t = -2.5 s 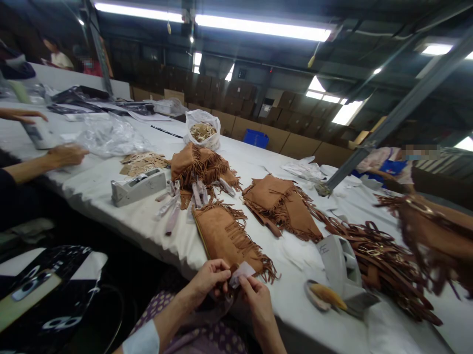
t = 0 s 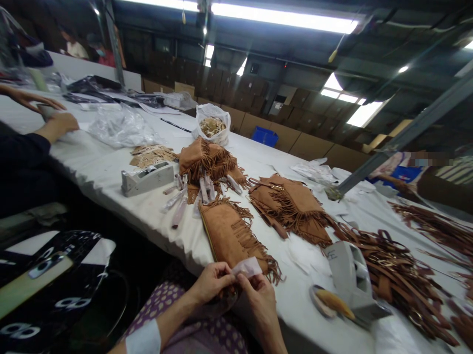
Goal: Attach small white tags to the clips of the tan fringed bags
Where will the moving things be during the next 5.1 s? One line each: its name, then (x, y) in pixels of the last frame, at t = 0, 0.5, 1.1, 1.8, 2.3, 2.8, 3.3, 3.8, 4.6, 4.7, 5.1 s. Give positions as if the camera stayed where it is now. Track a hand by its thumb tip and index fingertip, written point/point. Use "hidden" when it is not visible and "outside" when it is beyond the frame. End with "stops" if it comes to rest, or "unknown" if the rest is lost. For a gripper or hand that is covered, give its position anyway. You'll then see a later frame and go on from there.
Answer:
small white paper tag: (247, 268) (244, 272) (209, 304) (214, 296) (212, 290) (215, 292) (212, 302) (211, 302) (216, 297) stops
left hand: (238, 275)/(232, 280) (217, 270)/(217, 275) (214, 291)/(215, 276) (213, 297)/(211, 303) (210, 296)/(211, 295) (212, 299)/(208, 306) (215, 295)/(211, 294) (217, 280)/(216, 286) (216, 278)/(217, 285) (217, 278)/(218, 285) (220, 279)/(221, 285)
right hand: (239, 274)/(238, 274) (236, 274)/(233, 275) (226, 302)/(219, 284) (229, 293)/(225, 277) (223, 292)/(221, 278) (222, 269)/(219, 276) (218, 295)/(217, 299) (219, 293)/(216, 299) (225, 297)/(225, 293) (223, 297)/(225, 288) (221, 290)/(220, 287)

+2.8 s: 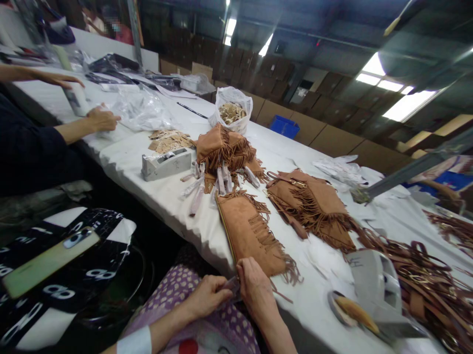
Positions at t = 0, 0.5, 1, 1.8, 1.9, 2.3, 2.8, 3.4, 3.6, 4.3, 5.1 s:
small white paper tag: (232, 286) (229, 296) (227, 296) (233, 292) (233, 291) (235, 290) (237, 285) (233, 277) stops
left hand: (228, 292)/(224, 298) (233, 291)/(227, 287) (234, 275)/(232, 280) (234, 273)/(235, 280) (234, 273)/(235, 280) (238, 274)/(239, 281) (239, 271)/(240, 274) (238, 275)/(233, 294) (236, 281)/(230, 292) (235, 276)/(228, 292) (231, 282)/(236, 283)
right hand: (241, 266)/(237, 272) (236, 291)/(233, 292) (237, 289)/(232, 293) (243, 293)/(241, 288) (241, 292)/(241, 283) (238, 285)/(236, 282) (237, 284)/(231, 292) (240, 281)/(234, 292) (236, 279)/(232, 290) stops

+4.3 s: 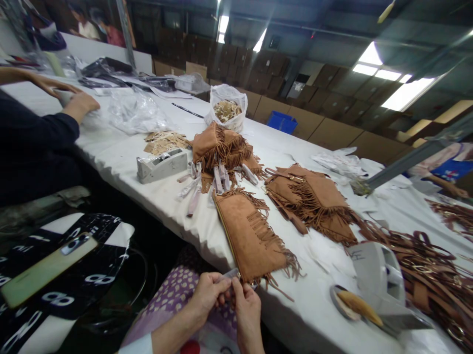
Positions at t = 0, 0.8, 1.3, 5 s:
left hand: (234, 275)/(228, 291) (230, 280)/(236, 282) (228, 295)/(241, 290) unknown

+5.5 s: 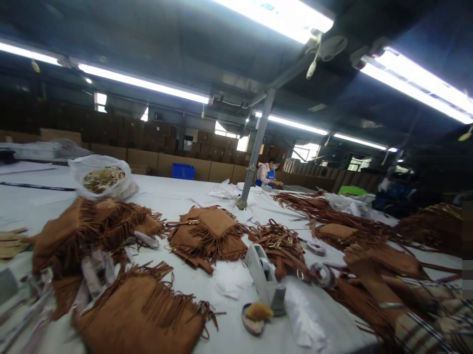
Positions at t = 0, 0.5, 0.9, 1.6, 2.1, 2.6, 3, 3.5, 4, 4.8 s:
tan fringed suede bag with tassel: hidden (140, 336) (133, 329) (134, 328) (135, 324) (135, 324) (134, 323) (134, 325) (134, 324) (131, 327)

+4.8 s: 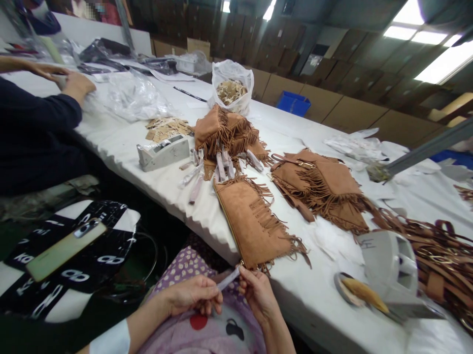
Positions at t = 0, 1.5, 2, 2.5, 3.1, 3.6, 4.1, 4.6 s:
small white paper tag: (226, 281) (238, 278) hidden hidden (238, 272) stops
piece of clear tape: hidden hidden hidden (427, 338) (243, 283) (238, 273) (237, 272) (239, 277)
left hand: (222, 287)/(220, 299) (241, 274)/(232, 289) unknown
right hand: (239, 267)/(240, 274) outside/(462, 319) (460, 315)/(455, 320) (436, 337)/(428, 349) (247, 281)/(243, 289) (239, 271)/(237, 283) (238, 269)/(240, 285) (242, 272)/(241, 285)

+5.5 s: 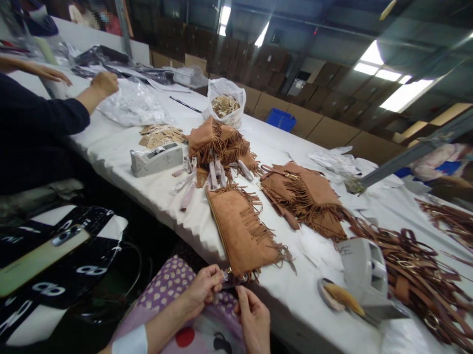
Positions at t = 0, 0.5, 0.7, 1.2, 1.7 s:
left hand: (225, 270)/(218, 278) (225, 273)/(220, 281) (224, 274)/(219, 278) (224, 287)/(224, 283) (221, 283)/(222, 297)
right hand: (239, 286)/(233, 294) (224, 282)/(221, 280) (222, 283)/(220, 279) (224, 277)/(221, 284) (221, 278)/(213, 285)

